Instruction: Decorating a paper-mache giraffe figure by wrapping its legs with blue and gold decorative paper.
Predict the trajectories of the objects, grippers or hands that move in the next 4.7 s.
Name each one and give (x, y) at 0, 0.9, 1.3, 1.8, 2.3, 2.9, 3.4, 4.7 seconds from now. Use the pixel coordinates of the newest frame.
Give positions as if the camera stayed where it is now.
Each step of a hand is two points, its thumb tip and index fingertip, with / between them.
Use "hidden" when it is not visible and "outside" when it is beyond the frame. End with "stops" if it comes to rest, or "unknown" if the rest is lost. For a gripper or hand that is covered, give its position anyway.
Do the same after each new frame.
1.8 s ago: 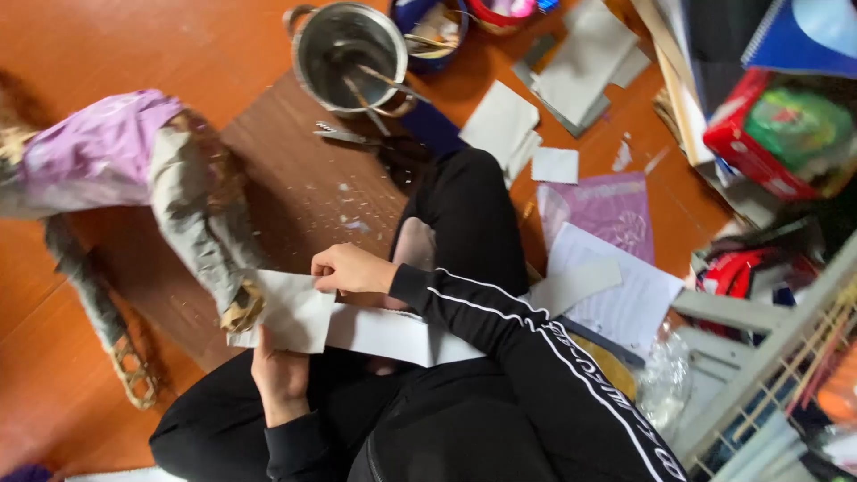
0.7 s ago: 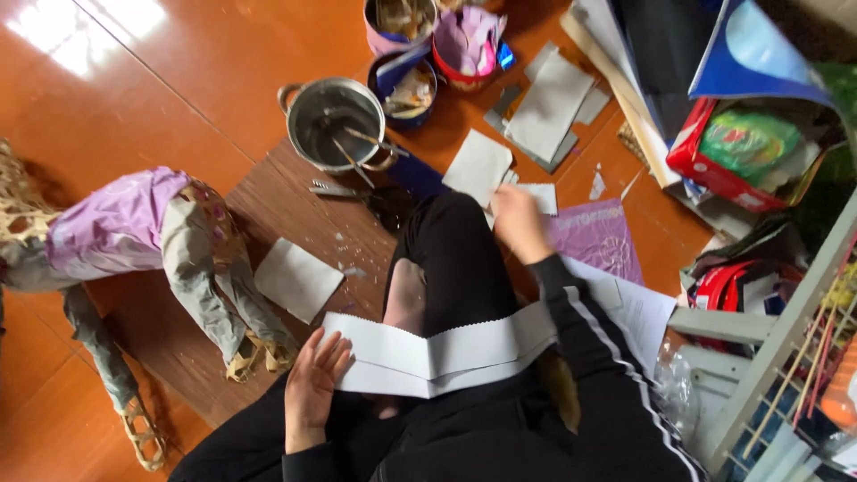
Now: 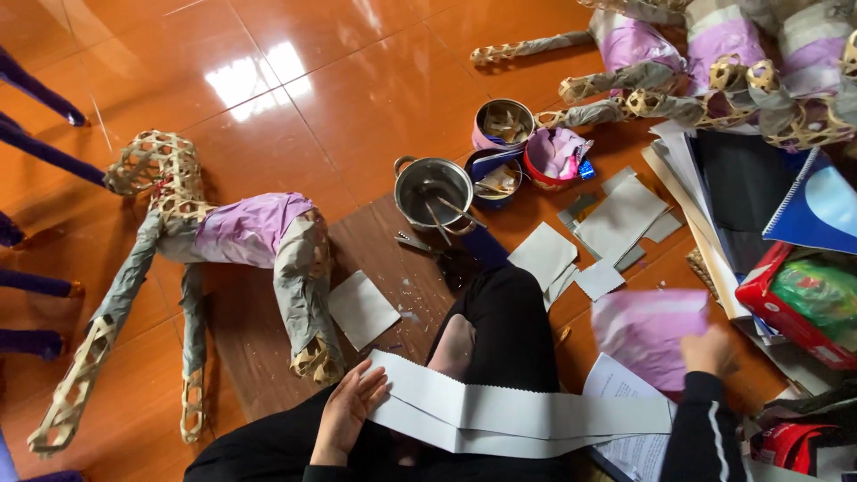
pink printed sheet: (648, 335) (480, 406) (456, 370) (414, 343) (403, 396) (392, 442) (391, 451) (283, 384)
left hand: (354, 374)/(369, 364) (409, 353)/(413, 316) (408, 361)/(414, 349) (380, 355)/(377, 350) (347, 396)/(355, 384) (393, 403)/(394, 401) (361, 432)/(364, 429) (282, 385)/(292, 380)
right hand: (693, 339)/(700, 339) (510, 348)/(513, 343) (512, 327)/(516, 309) (451, 336)/(452, 328) (448, 345)/(425, 339) (443, 379)/(415, 404) (414, 394)/(411, 397) (339, 402)/(295, 392)

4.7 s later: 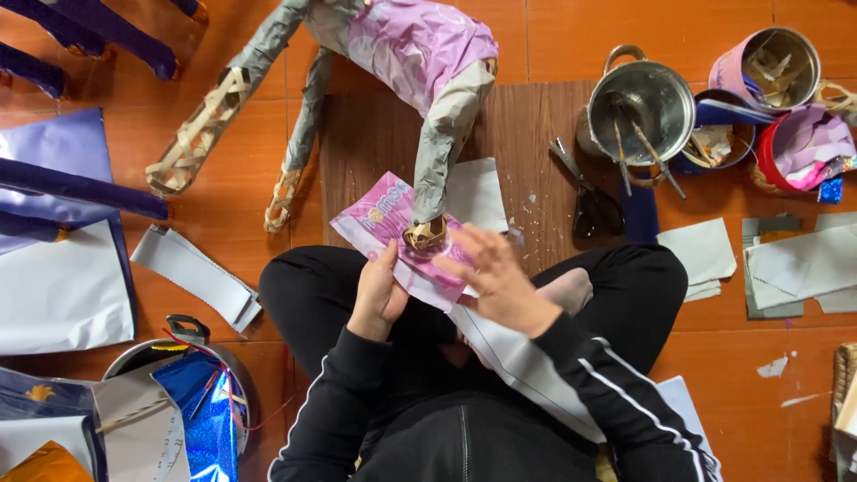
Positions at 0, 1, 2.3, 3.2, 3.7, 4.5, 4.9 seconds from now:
paper-mache giraffe figure: (418, 51) (429, 56) (430, 63) (429, 76) (430, 77) (447, 68) (431, 64)
pink printed sheet: (399, 238) (421, 221) (434, 243) (432, 258) (429, 263) (440, 250) (432, 242)
left hand: (392, 237)/(396, 235) (437, 213)/(417, 205) (456, 226)/(437, 189) (463, 233)/(444, 207) (465, 234)/(445, 209) (462, 244)/(451, 215) (459, 240)/(447, 212)
right hand: (453, 288)/(430, 262) (442, 196)/(450, 208) (440, 234)/(454, 238) (440, 224)/(440, 215) (433, 225)/(439, 218) (463, 211)/(459, 202) (489, 209)/(511, 201)

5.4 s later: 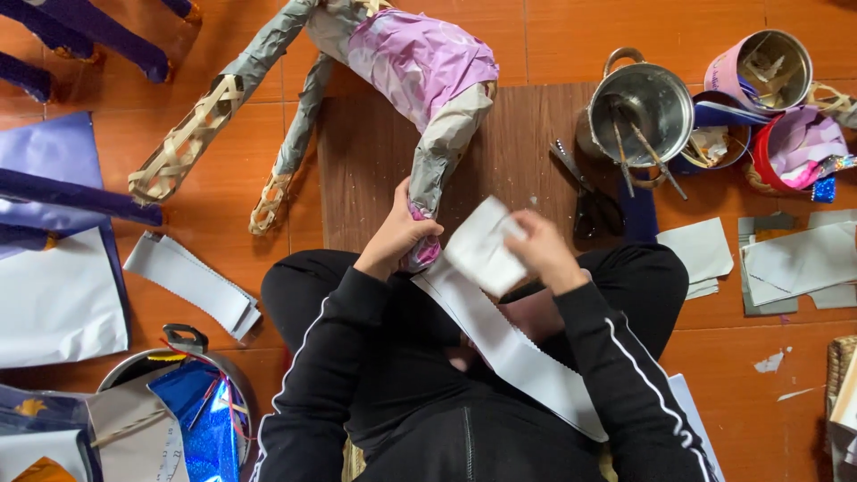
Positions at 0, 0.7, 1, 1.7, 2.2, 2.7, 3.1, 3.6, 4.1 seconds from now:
pink printed sheet: (422, 244) (414, 231) (403, 225) (403, 225) (410, 214) (415, 210) stops
gold foil square with white back: (487, 246) (408, 273) (409, 274) (412, 248) (427, 258) (430, 256) (436, 248) stops
left hand: (444, 227)/(417, 177) (388, 253)/(403, 258) (372, 245)/(399, 242) (416, 252)/(394, 243) (438, 226)/(416, 207) (448, 231)/(428, 208) (452, 224)/(433, 204) (456, 225)/(435, 207) (449, 221)/(439, 218)
right hand: (506, 247)/(505, 222) (423, 255)/(421, 235) (466, 265)/(456, 228) (425, 235)/(433, 236) (426, 232)/(430, 233) (454, 238)/(441, 245) (448, 228)/(443, 248) (441, 227)/(434, 223) (470, 216)/(461, 204)

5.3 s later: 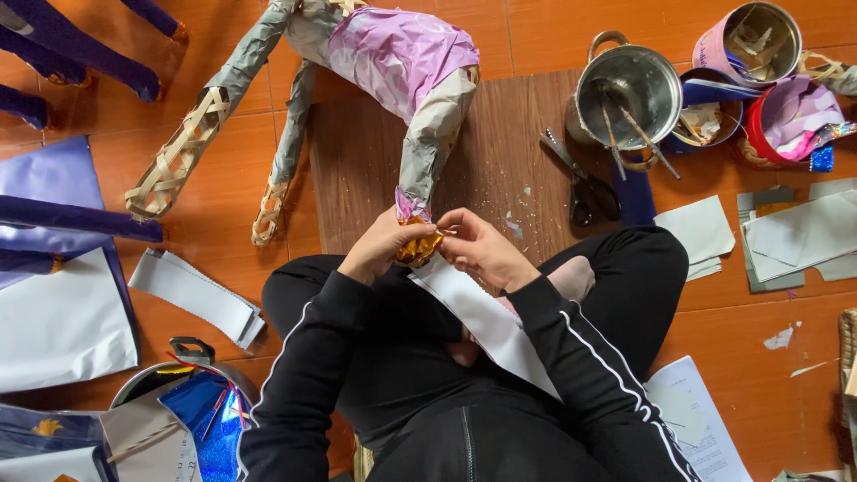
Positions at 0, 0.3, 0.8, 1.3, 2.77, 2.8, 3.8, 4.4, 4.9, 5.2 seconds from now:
paper-mache giraffe figure: (399, 60) (400, 60) (403, 67) (405, 72) (399, 69) (399, 70) (398, 65) (401, 76) (394, 50) (383, 82)
gold foil square with white back: (418, 246) (421, 247) (417, 251) (422, 254) (418, 251) (418, 252) (413, 255) (413, 257) (412, 243) (415, 265)
left hand: (435, 226)/(421, 213) (434, 227)/(423, 214) (435, 228)/(424, 216) (435, 231)/(424, 222) (434, 231)/(423, 217) (433, 232)/(423, 217) (431, 225)/(420, 219) (440, 243)/(424, 224) (437, 226)/(422, 212) (441, 248)/(424, 232)
right hand: (441, 242)/(441, 225) (445, 249)/(445, 229) (442, 250)/(440, 232) (437, 261)/(440, 247) (437, 235)/(434, 204) (437, 236)/(433, 205) (424, 242)/(430, 245) (422, 242)/(429, 242) (441, 243)/(442, 240) (466, 266)/(472, 237)

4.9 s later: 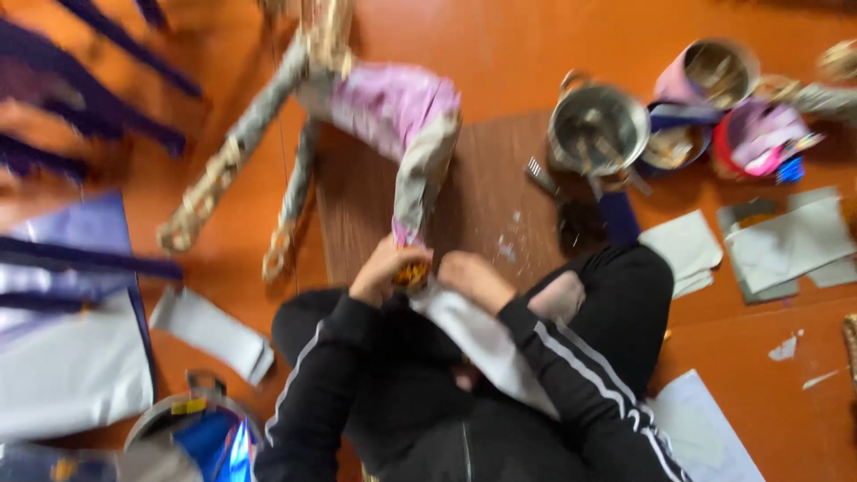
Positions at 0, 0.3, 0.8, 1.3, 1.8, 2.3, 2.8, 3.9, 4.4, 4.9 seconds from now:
paper-mache giraffe figure: (391, 107) (382, 133) (387, 138) (394, 135) (401, 136) (408, 132) (386, 130) stops
gold foil square with white back: (411, 273) (413, 290) (423, 304) (428, 309) (430, 314) (437, 301) (426, 286) (418, 305) stops
blue paper strip with white back: (485, 341) (486, 338) (544, 300) (636, 189) (572, 221) (653, 243) (547, 257) (513, 257) (526, 263) (532, 257)
left hand: (433, 257)/(419, 245) (437, 277)/(422, 263) (438, 284)/(433, 273) (442, 286)/(436, 270) (447, 291)/(439, 276) (447, 270)/(447, 270) (427, 237)/(430, 241) (390, 276)/(393, 282) (389, 283)/(392, 289) (407, 285)/(404, 263)
right hand: (438, 274)/(439, 271) (463, 297)/(468, 270) (525, 236)/(514, 238) (633, 145)/(636, 140) (556, 153)/(552, 157) (561, 169)/(551, 159) (438, 270)/(427, 240) (461, 279)/(451, 314) (427, 275)/(434, 285) (422, 276)/(434, 300)

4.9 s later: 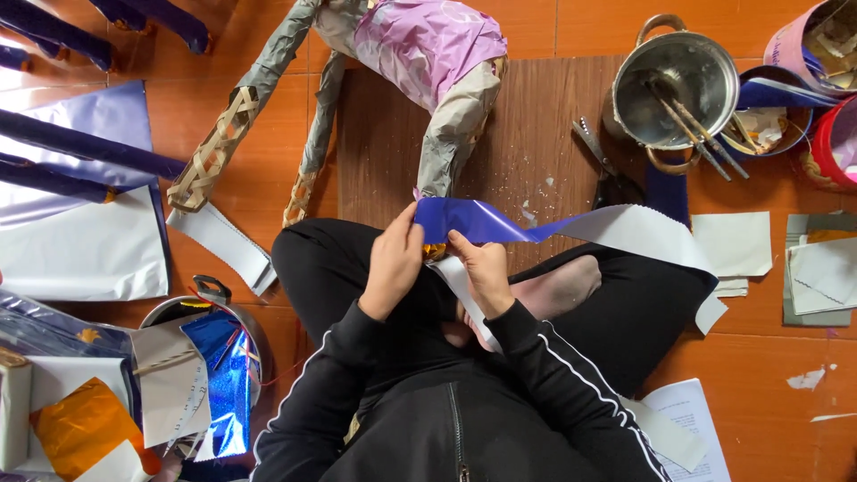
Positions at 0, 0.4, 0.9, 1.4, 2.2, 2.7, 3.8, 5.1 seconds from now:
gold foil square with white back: (434, 250) (438, 253) (444, 255) (451, 259) (444, 260) (439, 262) (454, 266) hidden
blue paper strip with white back: (562, 228) (563, 223) (570, 221) (507, 226) (409, 128) (505, 173) (451, 185) (540, 172)
left hand: (417, 230)/(419, 205) (462, 242)/(437, 225) (461, 240)/(433, 204) (447, 236)/(432, 205) (480, 164)/(495, 129) (459, 217)/(424, 190) (464, 252)/(437, 183) (510, 192)/(509, 142)
right hand: (435, 224)/(444, 252) (446, 232)/(449, 237) (458, 225)/(458, 209) (427, 207)/(432, 205) (434, 221)/(476, 179) (465, 209)/(465, 208) (435, 188)/(441, 203) (483, 183)/(490, 185)

